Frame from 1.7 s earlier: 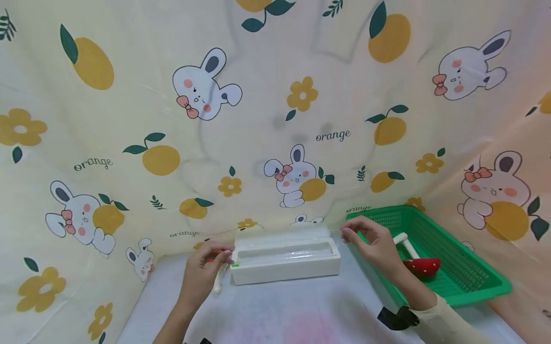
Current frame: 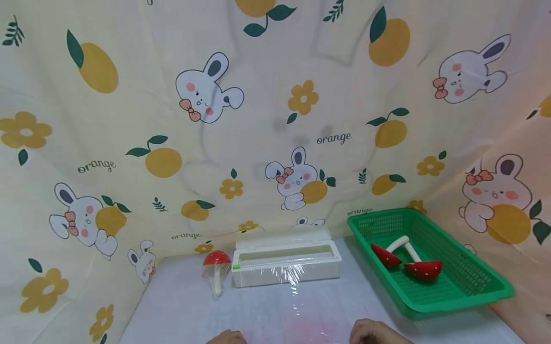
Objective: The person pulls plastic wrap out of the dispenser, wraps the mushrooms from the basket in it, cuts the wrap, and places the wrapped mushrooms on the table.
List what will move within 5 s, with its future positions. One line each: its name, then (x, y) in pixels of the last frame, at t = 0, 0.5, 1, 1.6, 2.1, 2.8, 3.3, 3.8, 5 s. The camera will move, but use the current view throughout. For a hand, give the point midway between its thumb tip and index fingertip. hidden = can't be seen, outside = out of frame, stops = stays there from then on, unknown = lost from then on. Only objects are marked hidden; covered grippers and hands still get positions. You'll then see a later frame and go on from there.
red and white toy mushroom: (421, 267) (421, 267) (421, 267) (421, 267) (420, 265) (421, 264) (422, 262) (423, 257) (430, 247)
right hand: outside (354, 339) (363, 305) (413, 252) (431, 253) (432, 256) (432, 254) (435, 249) (444, 242)

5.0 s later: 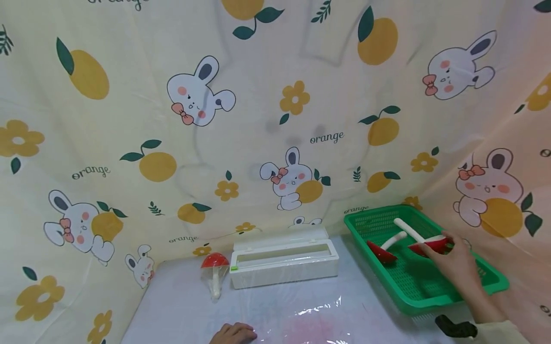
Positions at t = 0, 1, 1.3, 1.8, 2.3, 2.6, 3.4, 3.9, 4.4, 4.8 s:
red and white toy mushroom: (424, 243) (352, 246) (328, 263) (303, 291) (293, 304) stops
clear plastic wrap sheet: (298, 312) (298, 312) (298, 312) (298, 312) (298, 312) (283, 320) (280, 320) (280, 314) (284, 314) (296, 308)
left hand: outside outside outside outside outside outside (256, 332) (260, 304) (265, 307) (267, 308)
right hand: (439, 238) (366, 243) (343, 259) (318, 285) (306, 297) (305, 300) (303, 300) (302, 298) (320, 302) (342, 320)

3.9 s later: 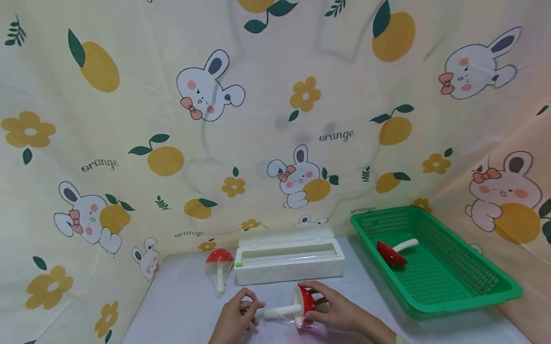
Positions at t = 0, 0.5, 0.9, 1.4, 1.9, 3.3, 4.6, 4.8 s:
red and white toy mushroom: (296, 308) (297, 307) (297, 304) (297, 302) (297, 300) (295, 294) (288, 269) (288, 268)
clear plastic wrap sheet: (287, 315) (290, 315) (302, 309) (302, 306) (300, 298) (288, 291) (277, 274) (276, 271)
left hand: (264, 302) (270, 306) (271, 306) (271, 305) (270, 305) (278, 307) (269, 271) (268, 268)
right hand: (307, 298) (325, 303) (347, 322) (343, 319) (334, 293) (311, 283) (302, 271) (301, 268)

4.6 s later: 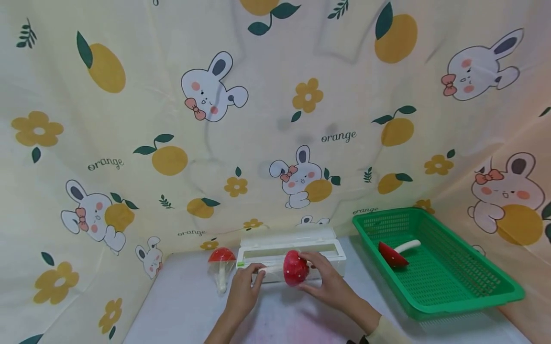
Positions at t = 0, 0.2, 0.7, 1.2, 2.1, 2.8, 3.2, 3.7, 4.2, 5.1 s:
red and white toy mushroom: (289, 269) (290, 267) (291, 259) (293, 256) (293, 238) (293, 227) (293, 224) (293, 220) (294, 226) (295, 256)
clear plastic wrap sheet: (279, 272) (278, 270) (280, 262) (281, 258) (281, 241) (281, 233) (281, 229) (281, 226) (281, 228) (282, 254)
left hand: (271, 270) (270, 267) (273, 260) (274, 256) (274, 239) (273, 229) (273, 226) (273, 222) (272, 225) (274, 248)
right hand: (303, 270) (302, 267) (301, 258) (306, 257) (305, 239) (306, 228) (306, 225) (305, 220) (306, 227) (307, 256)

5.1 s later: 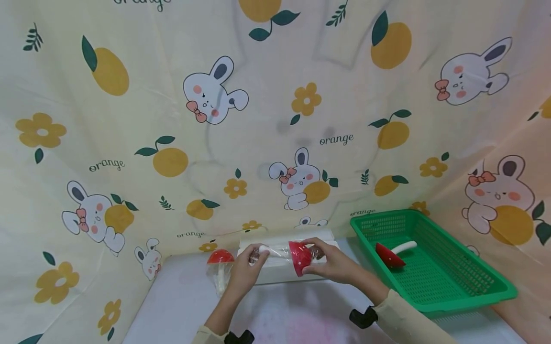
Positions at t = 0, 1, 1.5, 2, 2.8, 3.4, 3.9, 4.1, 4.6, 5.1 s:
red and white toy mushroom: (294, 256) (292, 261) (291, 257) (289, 255) (289, 243) (288, 235) (288, 232) (289, 235) (293, 260) (293, 280)
clear plastic wrap sheet: (281, 254) (281, 261) (281, 257) (279, 255) (278, 245) (278, 239) (277, 236) (278, 238) (281, 260) (281, 280)
left hand: (273, 249) (271, 253) (272, 253) (270, 253) (269, 242) (267, 234) (266, 231) (267, 232) (270, 256) (273, 279)
right hand: (306, 256) (302, 263) (303, 258) (301, 255) (302, 244) (302, 236) (302, 233) (303, 236) (306, 261) (306, 282)

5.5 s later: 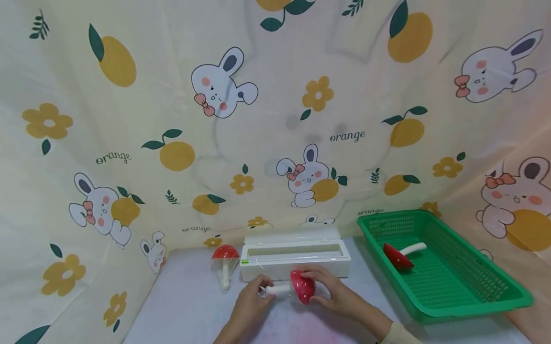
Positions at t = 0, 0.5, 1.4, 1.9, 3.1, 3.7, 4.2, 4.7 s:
left hand: (279, 290) (281, 295) (252, 267) (258, 258) stops
right hand: (309, 287) (308, 291) (304, 284) (301, 275) (275, 246) (261, 254) (256, 259) (254, 260)

